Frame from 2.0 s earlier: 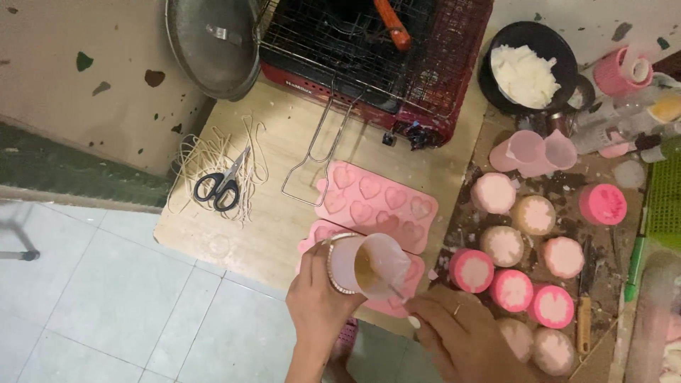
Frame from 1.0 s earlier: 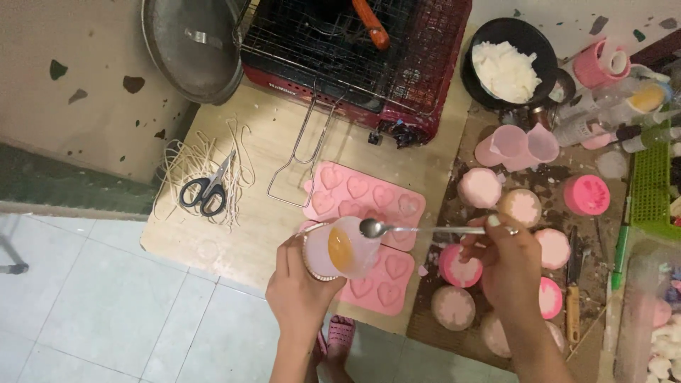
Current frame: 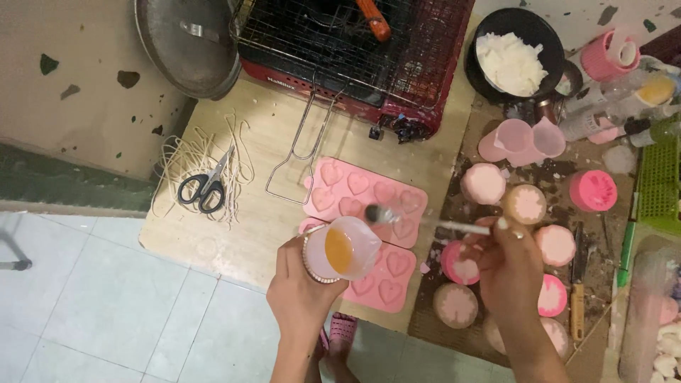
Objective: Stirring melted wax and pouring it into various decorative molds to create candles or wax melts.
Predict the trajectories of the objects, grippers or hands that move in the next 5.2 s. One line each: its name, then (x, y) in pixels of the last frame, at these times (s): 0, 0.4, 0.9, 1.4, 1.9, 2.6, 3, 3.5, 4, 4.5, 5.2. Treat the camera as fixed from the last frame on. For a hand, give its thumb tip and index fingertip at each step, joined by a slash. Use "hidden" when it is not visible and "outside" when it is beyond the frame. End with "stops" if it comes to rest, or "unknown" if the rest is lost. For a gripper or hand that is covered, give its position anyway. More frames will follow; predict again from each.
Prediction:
translucent plastic measuring cup: (342, 249) (353, 252) (332, 250) (316, 255) (319, 260) (310, 271) (281, 271) (259, 272) (276, 272) (316, 268) (286, 258)
long metal spoon: (438, 223) (402, 251) (445, 234) (420, 227) (388, 261) (366, 267) (390, 252) (376, 241) (386, 252) (377, 263) (398, 254)
left hand: (347, 276)/(308, 238) (351, 279)/(314, 234) (339, 276)/(297, 239) (327, 281)/(284, 248) (328, 286)/(285, 251) (316, 295)/(272, 263) (294, 291)/(246, 265) (278, 291)/(225, 268) (290, 291)/(238, 265) (315, 297)/(276, 256) (298, 284)/(247, 248)
right hand: (508, 225)/(488, 220) (443, 257)/(429, 255) (504, 235)/(486, 236) (466, 253)/(455, 244) (475, 269)/(458, 265) (409, 258)/(394, 261) (447, 244)/(437, 241) (420, 247)/(409, 243) (449, 247)/(431, 249) (423, 263)/(410, 257) (451, 267)/(440, 263)

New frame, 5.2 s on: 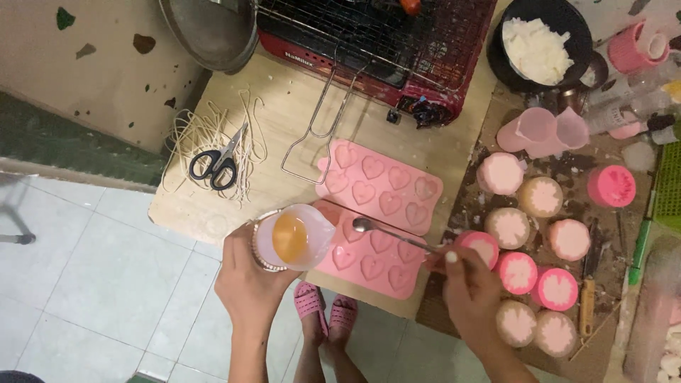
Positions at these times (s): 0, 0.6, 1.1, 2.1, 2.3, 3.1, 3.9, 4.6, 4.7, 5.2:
translucent plastic measuring cup: (294, 237) (323, 240) (367, 250) (316, 238) (319, 238) (332, 240) (383, 258) (346, 245) (345, 245) (354, 248)
long metal spoon: (404, 239) (402, 251) (426, 264) (435, 249) (447, 255) (444, 281) (436, 282) (475, 272) (470, 271) (481, 272)
left hand: (305, 263)/(255, 225) (326, 262)/(286, 222) (352, 272)/(330, 224) (323, 258)/(281, 221) (324, 257)/(285, 223) (336, 261)/(298, 225) (362, 277)/(348, 230) (346, 265)/(312, 226) (348, 266)/(313, 228) (349, 272)/(320, 228)
right hand: (457, 254)/(446, 251) (489, 257)/(471, 256) (474, 262)/(455, 262) (486, 265)/(472, 258) (499, 263)/(483, 261) (479, 326)/(477, 314) (480, 288)/(461, 285) (529, 284)/(511, 281) (522, 288)/(507, 283) (542, 288)/(520, 285)

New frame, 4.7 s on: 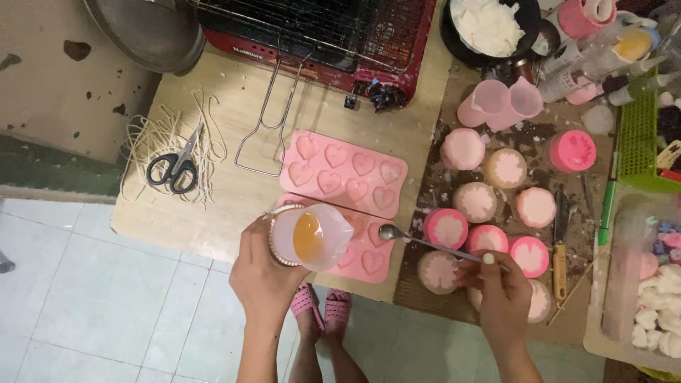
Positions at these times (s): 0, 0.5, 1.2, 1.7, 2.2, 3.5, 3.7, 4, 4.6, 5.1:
translucent plastic measuring cup: (311, 236) (319, 238) (355, 252) (346, 246) (323, 239) (324, 252) (317, 251) (300, 247) (263, 255) (264, 258)
long metal spoon: (442, 249) (452, 248) (389, 252) (413, 262) (445, 269) (373, 255) (383, 251) (403, 253) (396, 269) (400, 261)
left hand: (316, 257)/(274, 223) (318, 263)/(282, 222) (348, 270)/(315, 226) (336, 266)/(306, 223) (314, 262)/(282, 219) (318, 267)/(282, 229) (311, 267)/(271, 227) (294, 271)/(255, 228) (270, 265)/(222, 240) (271, 270)/(221, 245)
right hand: (492, 259)/(478, 256) (510, 257)/(489, 256) (420, 274)/(409, 265) (473, 255)/(454, 255) (503, 270)/(486, 267) (411, 258)/(398, 255) (434, 247)/(415, 247) (466, 251)/(449, 247) (446, 289)/(433, 281) (462, 264)/(443, 263)

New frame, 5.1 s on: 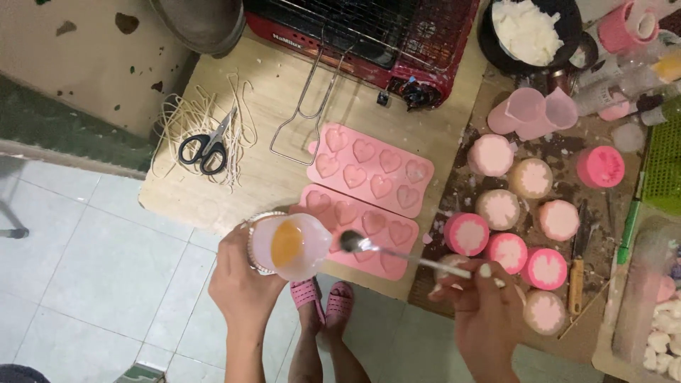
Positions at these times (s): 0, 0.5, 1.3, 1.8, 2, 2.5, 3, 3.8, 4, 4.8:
translucent plastic measuring cup: (289, 246) (308, 253) (267, 245) (269, 247) (272, 250) (286, 256) (247, 249) (227, 257) (226, 256) (273, 248)
long metal spoon: (421, 262) (369, 251) (396, 248) (406, 252) (368, 255) (340, 250) (367, 237) (345, 261) (348, 261) (341, 243)
left hand: (294, 258)/(250, 229) (299, 270)/(263, 233) (278, 259)/(227, 233) (277, 261)/(228, 237) (280, 265)/(230, 237) (285, 275)/(241, 239) (252, 265)/(200, 242) (242, 266)/(187, 250) (241, 267)/(182, 251) (273, 267)/(227, 236)
right hand: (485, 270)/(466, 268) (409, 250)/(395, 248) (447, 259)/(434, 257) (462, 263)/(446, 258) (440, 260)/(421, 256) (379, 240)/(366, 242) (421, 229)/(404, 231) (377, 304)/(374, 292) (379, 305)/(379, 293) (387, 238)/(373, 240)

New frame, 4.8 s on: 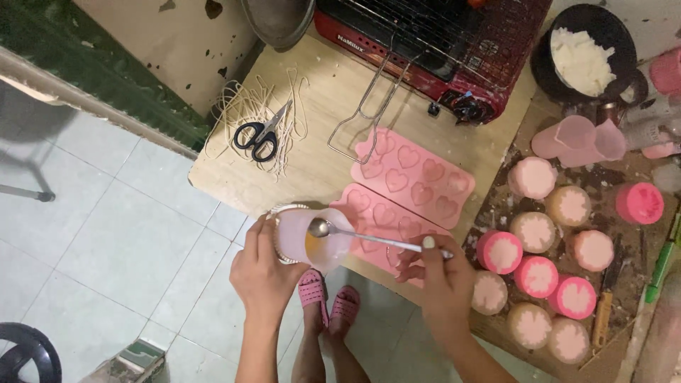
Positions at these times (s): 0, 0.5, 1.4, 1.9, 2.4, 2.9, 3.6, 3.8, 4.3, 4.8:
translucent plastic measuring cup: (313, 237) (273, 228) (320, 254) (383, 290) (455, 325) (546, 358) (445, 302) (418, 271) (396, 199) (401, 164)
long metal spoon: (381, 240) (406, 239) (364, 280) (405, 292) (504, 367) outside (494, 371) (472, 297) (445, 197) (458, 144)
left hand: (309, 256)/(273, 220) (285, 243)/(235, 218) (319, 262)/(280, 234) (393, 307)/(351, 261) (460, 361)/(432, 293) outside/(509, 319) (437, 337)/(421, 275) (414, 304)/(397, 239) (402, 229)/(368, 158) (410, 202)/(371, 117)
right hand: (429, 241)/(413, 241) (452, 248)/(437, 246) (434, 315)/(433, 307) (421, 339)/(423, 317) outside outside outside/(515, 366) (483, 340)/(483, 313) (449, 259)/(453, 225) (466, 215)/(466, 169)

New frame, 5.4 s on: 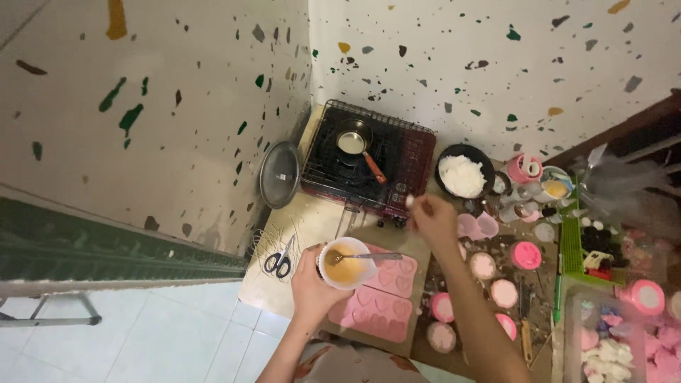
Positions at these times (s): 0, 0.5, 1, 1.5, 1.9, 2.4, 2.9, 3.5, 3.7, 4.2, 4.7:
translucent plastic measuring cup: (346, 263) (354, 219) (365, 195) (376, 196) (378, 198) (372, 198) (354, 216) (340, 229) (346, 230) (396, 242) (435, 270)
long metal spoon: (367, 256) (373, 215) (388, 190) (400, 190) (402, 193) (396, 193) (374, 215) (363, 233) (370, 235) (416, 269) (476, 299)
small metal saucepan with orange handle: (355, 140) (359, 135) (390, 123) (404, 148) (403, 153) (397, 152) (381, 136) (367, 132) (364, 140) stops
left hand: (355, 283)/(327, 249) (358, 239)/(337, 210) (369, 219)/(349, 191) (378, 220)/(361, 188) (380, 221)/(362, 190) (375, 222)/(357, 190) (358, 239)/(338, 207) (345, 253)/(320, 216) (350, 254)/(327, 220) (400, 271)/(377, 232) (446, 304)/(418, 262)
right hand: (411, 208)/(408, 206) (384, 161)/(375, 166) (437, 162)/(427, 159) (455, 191)/(450, 179) (457, 197)/(453, 182) (453, 197)/(451, 181) (412, 163)/(403, 167) (389, 162)/(399, 152) (403, 242)/(392, 203) (432, 279)/(429, 266) (487, 321)/(485, 309)

